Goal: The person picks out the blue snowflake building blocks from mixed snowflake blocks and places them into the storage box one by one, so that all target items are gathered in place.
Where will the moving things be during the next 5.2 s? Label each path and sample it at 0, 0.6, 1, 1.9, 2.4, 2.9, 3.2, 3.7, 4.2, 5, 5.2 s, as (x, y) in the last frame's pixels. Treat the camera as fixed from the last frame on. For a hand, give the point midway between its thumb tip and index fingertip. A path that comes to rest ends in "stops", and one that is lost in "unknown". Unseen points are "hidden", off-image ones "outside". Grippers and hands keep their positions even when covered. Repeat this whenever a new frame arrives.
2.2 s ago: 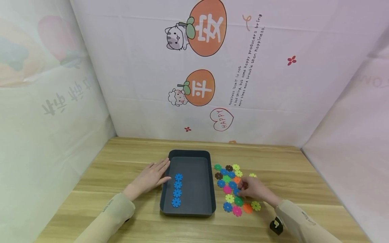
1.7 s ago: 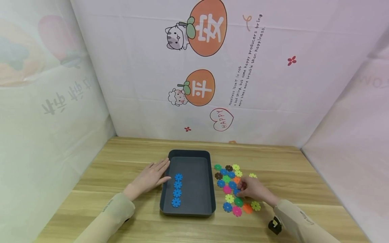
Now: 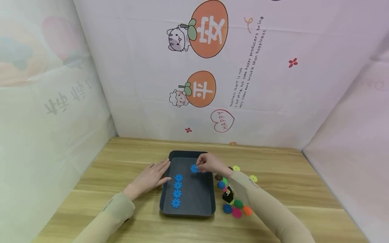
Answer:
blue snowflake block: (194, 169) (181, 170) stops
right hand: (201, 167) (187, 168) (187, 168) (186, 168) (192, 167) (209, 166) (221, 168) (234, 179) (238, 186) stops

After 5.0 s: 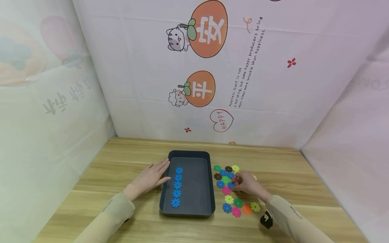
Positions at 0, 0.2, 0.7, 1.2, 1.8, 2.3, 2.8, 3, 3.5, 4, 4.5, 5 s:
blue snowflake block: (231, 186) (231, 186) (232, 187) (233, 187) (226, 183) (213, 184) (197, 196) (194, 199) (192, 201) stops
right hand: (236, 187) (236, 188) (239, 187) (240, 186) (233, 181) (220, 183) (203, 193) (200, 196) (198, 198) (198, 198) (210, 188) (226, 195)

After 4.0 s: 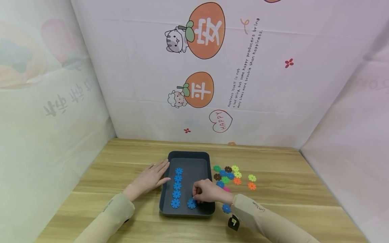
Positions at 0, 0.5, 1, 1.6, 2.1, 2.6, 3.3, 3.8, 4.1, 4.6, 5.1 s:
blue snowflake block: (226, 209) (226, 209) (226, 209) (226, 209) (225, 210) (225, 210) (226, 210) (223, 203) (218, 191) (203, 186) (195, 187)
right hand: (198, 199) (210, 188) (226, 195) (233, 205) (230, 212) (230, 211) (231, 209) (228, 199) (224, 188) (210, 183) (200, 184)

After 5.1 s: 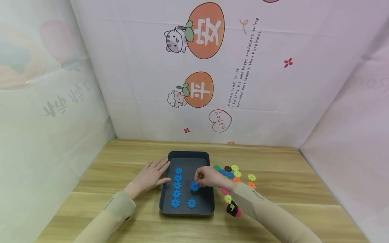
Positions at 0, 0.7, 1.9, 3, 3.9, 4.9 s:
blue snowflake block: (194, 186) (192, 193) stops
blue snowflake block: (230, 175) (230, 175) (230, 175) (230, 175) (230, 173) (220, 170)
right hand: (200, 183) (197, 189) (216, 172) (235, 175) (236, 175) (227, 169)

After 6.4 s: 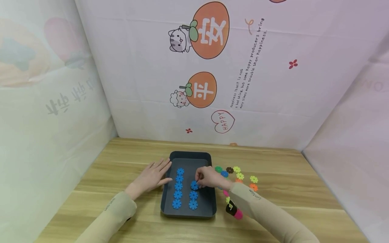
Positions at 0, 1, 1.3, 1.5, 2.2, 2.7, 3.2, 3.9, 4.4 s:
right hand: (201, 183) (200, 184) (202, 181) (207, 176) (229, 170) (229, 174) (229, 175) (231, 171) (227, 166)

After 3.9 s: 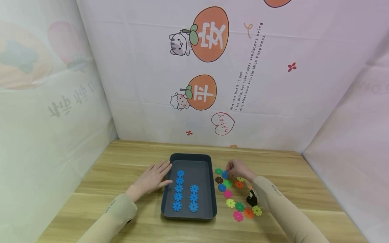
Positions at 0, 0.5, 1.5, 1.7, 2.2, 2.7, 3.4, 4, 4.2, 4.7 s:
blue snowflake block: (226, 175) (220, 170) (199, 176) (197, 178) (195, 179) stops
right hand: (232, 174) (227, 169) (206, 174) (203, 176) (202, 178) (201, 179) (211, 171) (226, 182) (228, 186) (227, 189)

